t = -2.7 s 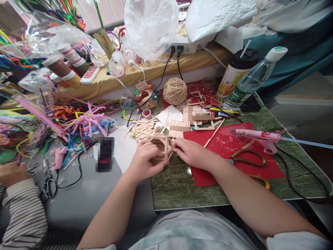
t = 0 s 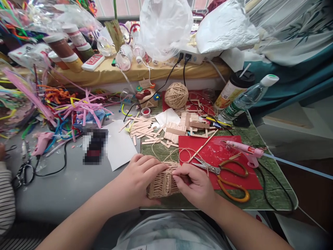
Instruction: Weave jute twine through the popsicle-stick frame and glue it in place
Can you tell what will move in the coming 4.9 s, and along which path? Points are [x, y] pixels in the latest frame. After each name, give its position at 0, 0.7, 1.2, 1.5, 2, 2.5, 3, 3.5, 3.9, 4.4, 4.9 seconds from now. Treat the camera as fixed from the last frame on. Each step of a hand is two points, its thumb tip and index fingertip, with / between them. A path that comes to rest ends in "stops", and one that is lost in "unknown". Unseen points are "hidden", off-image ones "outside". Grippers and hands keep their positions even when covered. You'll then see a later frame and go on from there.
twine-woven popsicle-stick basket: [163, 181] [164, 179] [165, 177] [164, 176] [163, 178] [164, 172] [172, 173] [171, 173] [172, 176] [171, 175] [170, 174]
loose jute twine strand: [174, 157] [175, 155] [174, 154] [176, 154] [178, 152] [176, 150] [188, 151] stops
left hand: [161, 201]/[169, 169] [160, 192]/[167, 170] [167, 190]/[170, 166] [162, 188]/[165, 165] [160, 193]/[157, 165] [167, 197]/[165, 151] [171, 195]/[168, 159] [165, 192]/[164, 165] [174, 191]/[179, 165] [172, 189]/[173, 163] [171, 188]/[170, 161]
right hand: [176, 176]/[173, 176] [176, 173]/[174, 174] [173, 169]/[172, 171] [178, 166]/[178, 167] [180, 168]/[179, 169] [175, 163]/[174, 164] [187, 165]/[186, 165] [184, 168]/[183, 169] [180, 170]/[179, 172] stops

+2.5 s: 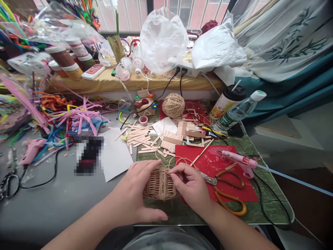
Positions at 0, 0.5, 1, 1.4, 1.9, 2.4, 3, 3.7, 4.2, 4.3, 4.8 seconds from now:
twine-woven popsicle-stick basket: [161, 184] [169, 186] [167, 186] [169, 189] [168, 187] [167, 186] [168, 188] [164, 183] [165, 185] [163, 185] [136, 146]
loose jute twine strand: [173, 161] [185, 162] [184, 162] [184, 162] [183, 161] [183, 161] [188, 164] [182, 163] [180, 187] [177, 186] [165, 166]
left hand: [163, 212]/[162, 163] [167, 210]/[165, 171] [161, 206]/[161, 177] [171, 205]/[176, 177] [168, 203]/[170, 175] [167, 201]/[167, 173] [164, 206]/[165, 176] [159, 198]/[165, 170] [170, 200]/[167, 170] [169, 203]/[164, 170] [139, 171]/[158, 167]
right hand: [172, 174]/[171, 175] [184, 177]/[183, 178] [181, 181]/[179, 182] [177, 182]/[175, 184] [177, 182]/[176, 184] [178, 180]/[177, 183] [185, 182]/[184, 183] [174, 179]/[173, 180] [179, 175]/[177, 176] [180, 174]/[179, 175] [176, 165]/[173, 165]

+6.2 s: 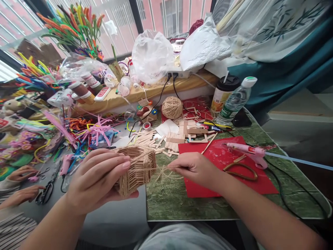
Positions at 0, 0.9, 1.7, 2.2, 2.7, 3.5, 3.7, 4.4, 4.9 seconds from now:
twine-woven popsicle-stick basket: [134, 169] [155, 175] [157, 174] [156, 177] [159, 179] [159, 178] [161, 179] stops
loose jute twine strand: [163, 171] [191, 148] [191, 148] [192, 147] [193, 147] [191, 147] [191, 147] [190, 148] [184, 149]
left hand: [132, 185]/[130, 167] [162, 191]/[161, 166] [163, 193]/[159, 165] [159, 199]/[149, 165] [156, 205]/[148, 164] [158, 201]/[148, 167] [159, 206]/[149, 168] [165, 203]/[160, 162] [169, 199]/[163, 167]
right hand: [172, 169]/[169, 172] [168, 172]/[167, 176] [170, 166]/[170, 171] [175, 165]/[176, 168] [176, 165]/[173, 164] [176, 167]/[177, 168] [176, 168]/[171, 159] [172, 168]/[171, 167] [176, 167]/[178, 170]

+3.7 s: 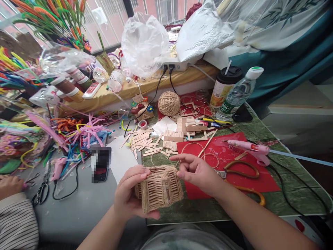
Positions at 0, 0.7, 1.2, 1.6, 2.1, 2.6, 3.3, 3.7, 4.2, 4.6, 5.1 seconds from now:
twine-woven popsicle-stick basket: [159, 187] [162, 184] [162, 185] [162, 185] [161, 184] [163, 183] [163, 183] [162, 185] [159, 185] [164, 184] [166, 186]
loose jute twine strand: [191, 149] [190, 150] [184, 150] [186, 149] [189, 149] [192, 149] [193, 149] [191, 150] stops
pink hot glue gun with long glue stick: [252, 149] [252, 149] [252, 149] [252, 149] [252, 149] [252, 149] [252, 149] [252, 149] [252, 149] [252, 148] [243, 172]
left hand: [157, 219]/[145, 177] [165, 211]/[157, 166] [169, 207]/[161, 171] [168, 205]/[162, 171] [161, 201]/[156, 172] [161, 200]/[156, 171] [162, 198]/[157, 171] [159, 201]/[156, 173] [158, 199]/[155, 172] [163, 195]/[160, 172] [154, 180]/[163, 172]
right hand: [175, 173]/[170, 162] [171, 172]/[170, 169] [176, 171]/[178, 174] [177, 173]/[177, 174] [177, 172]/[177, 174] [182, 173]/[182, 175] [183, 172]/[178, 175] [184, 173]/[181, 177] [241, 179]/[242, 183] [245, 157]/[255, 148] [228, 181]/[231, 170]

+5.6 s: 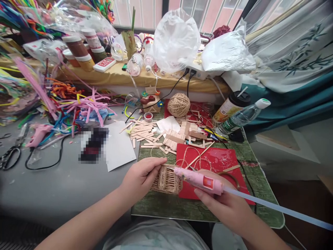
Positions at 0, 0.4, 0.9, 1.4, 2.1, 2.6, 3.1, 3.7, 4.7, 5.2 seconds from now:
pink hot glue gun with long glue stick: [200, 181] [197, 177] [196, 178] [196, 179] [196, 178] [226, 172] [245, 169] stops
left hand: [157, 167]/[167, 162] [156, 167]/[167, 162] [156, 167]/[167, 161] [156, 167]/[168, 161] [156, 167]/[168, 161] [154, 167]/[166, 162] [156, 167]/[167, 162] [157, 167]/[169, 162] [163, 175]/[162, 166] [164, 177]/[161, 169]
right hand: [197, 189]/[190, 181] [191, 187]/[184, 174] [193, 187]/[187, 182] [194, 186]/[190, 185] [193, 185]/[193, 191] unknown

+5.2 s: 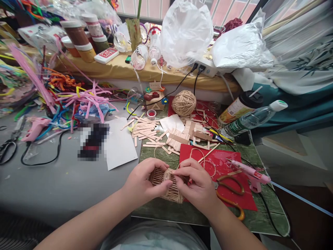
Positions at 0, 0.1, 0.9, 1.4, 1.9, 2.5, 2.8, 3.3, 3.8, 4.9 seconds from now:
twine-woven popsicle-stick basket: [168, 185] [167, 185] [167, 185] [168, 185] [168, 184] [168, 185] [168, 185] [168, 185] [168, 185] [163, 174]
left hand: [169, 181]/[165, 172] [169, 182]/[165, 173] [169, 182]/[165, 171] [169, 201]/[169, 174] [168, 202]/[169, 170] [167, 207]/[166, 171] [167, 206]/[166, 171] [167, 207]/[164, 172] [167, 205]/[164, 173] [159, 196]/[158, 175]
right hand: [177, 176]/[172, 176] [178, 176]/[173, 175] [178, 178]/[174, 177] [180, 177]/[176, 174] [184, 177]/[181, 175] [188, 179]/[186, 178] [188, 182]/[185, 180] [188, 181]/[184, 179] [191, 178]/[189, 178] [187, 181]/[186, 184]

